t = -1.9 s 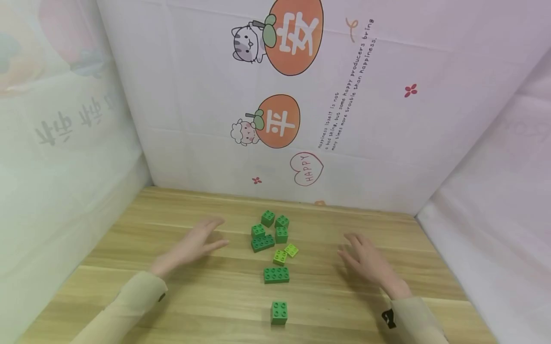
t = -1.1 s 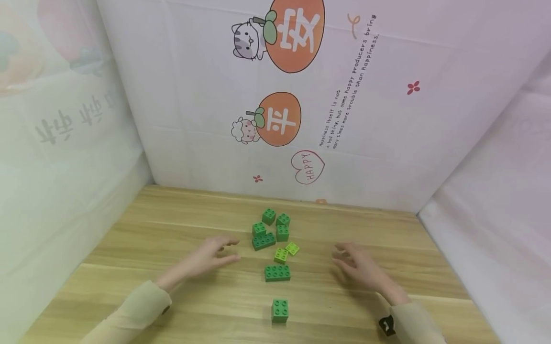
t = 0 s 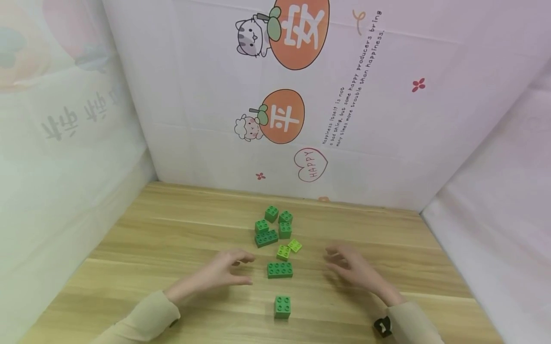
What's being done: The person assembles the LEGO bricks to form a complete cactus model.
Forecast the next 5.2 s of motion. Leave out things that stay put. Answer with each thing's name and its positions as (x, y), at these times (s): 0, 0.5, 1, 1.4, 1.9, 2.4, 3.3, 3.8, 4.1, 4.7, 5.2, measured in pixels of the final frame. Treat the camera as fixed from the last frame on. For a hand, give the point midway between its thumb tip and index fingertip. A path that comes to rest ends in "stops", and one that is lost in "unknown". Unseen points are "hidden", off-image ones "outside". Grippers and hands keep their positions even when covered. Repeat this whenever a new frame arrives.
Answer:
green 2x2 brick: (282, 307) (282, 307) (282, 307) (282, 307) (282, 307) (282, 307) (283, 306) (282, 305) (279, 301) (277, 297) (275, 290)
left hand: (260, 271) (264, 276) (270, 285) (274, 293) (279, 298) (282, 300) (285, 305) (285, 304) (282, 300) (280, 297) (278, 291)
right hand: (332, 259) (327, 260) (319, 263) (316, 266) (307, 268) (299, 268) (295, 270) stops

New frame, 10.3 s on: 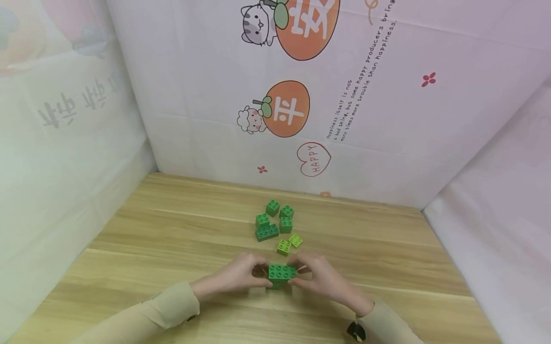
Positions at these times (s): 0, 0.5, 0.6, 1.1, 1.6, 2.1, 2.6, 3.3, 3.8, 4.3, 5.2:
right hand: (293, 275) (292, 275) (292, 275) (291, 275) (290, 275) (290, 276) (290, 276) (292, 276) (294, 276) (298, 266) (299, 252)

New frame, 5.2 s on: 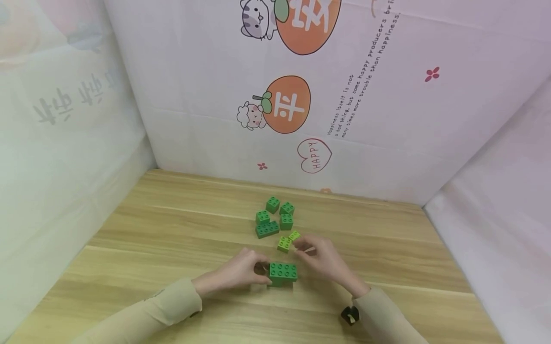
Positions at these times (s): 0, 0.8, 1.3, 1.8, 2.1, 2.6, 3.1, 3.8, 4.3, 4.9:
lime green 2x2 brick: (284, 244) (284, 244) (284, 244) (284, 244) (285, 245) (285, 247) (286, 248) (287, 247) (287, 249) (285, 255)

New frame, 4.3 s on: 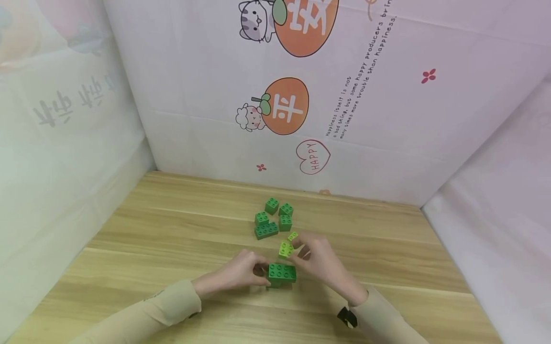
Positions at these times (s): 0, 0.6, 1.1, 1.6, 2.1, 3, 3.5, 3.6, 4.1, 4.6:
lime green 2x2 brick: (286, 249) (283, 256) (280, 262) (277, 266) stops
right hand: (295, 253) (293, 259) (290, 265) (287, 268) stops

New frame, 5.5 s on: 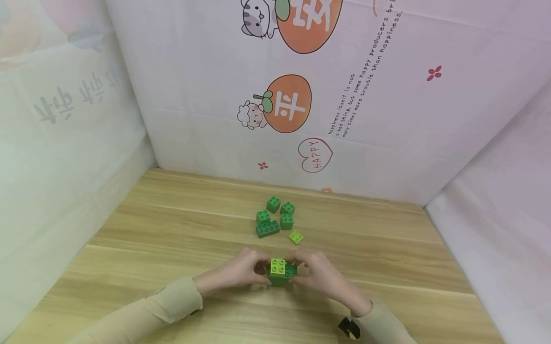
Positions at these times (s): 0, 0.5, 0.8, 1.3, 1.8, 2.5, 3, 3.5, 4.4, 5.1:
dark green 2x4 brick: (268, 228) (268, 228) (268, 228) (268, 228) (268, 229) (266, 230) (264, 231) (261, 233) (261, 238) (266, 244)
left hand: (278, 278) (271, 264) (266, 246) (263, 230) (267, 229) (265, 230) (263, 231) (261, 232) (261, 238) (264, 243)

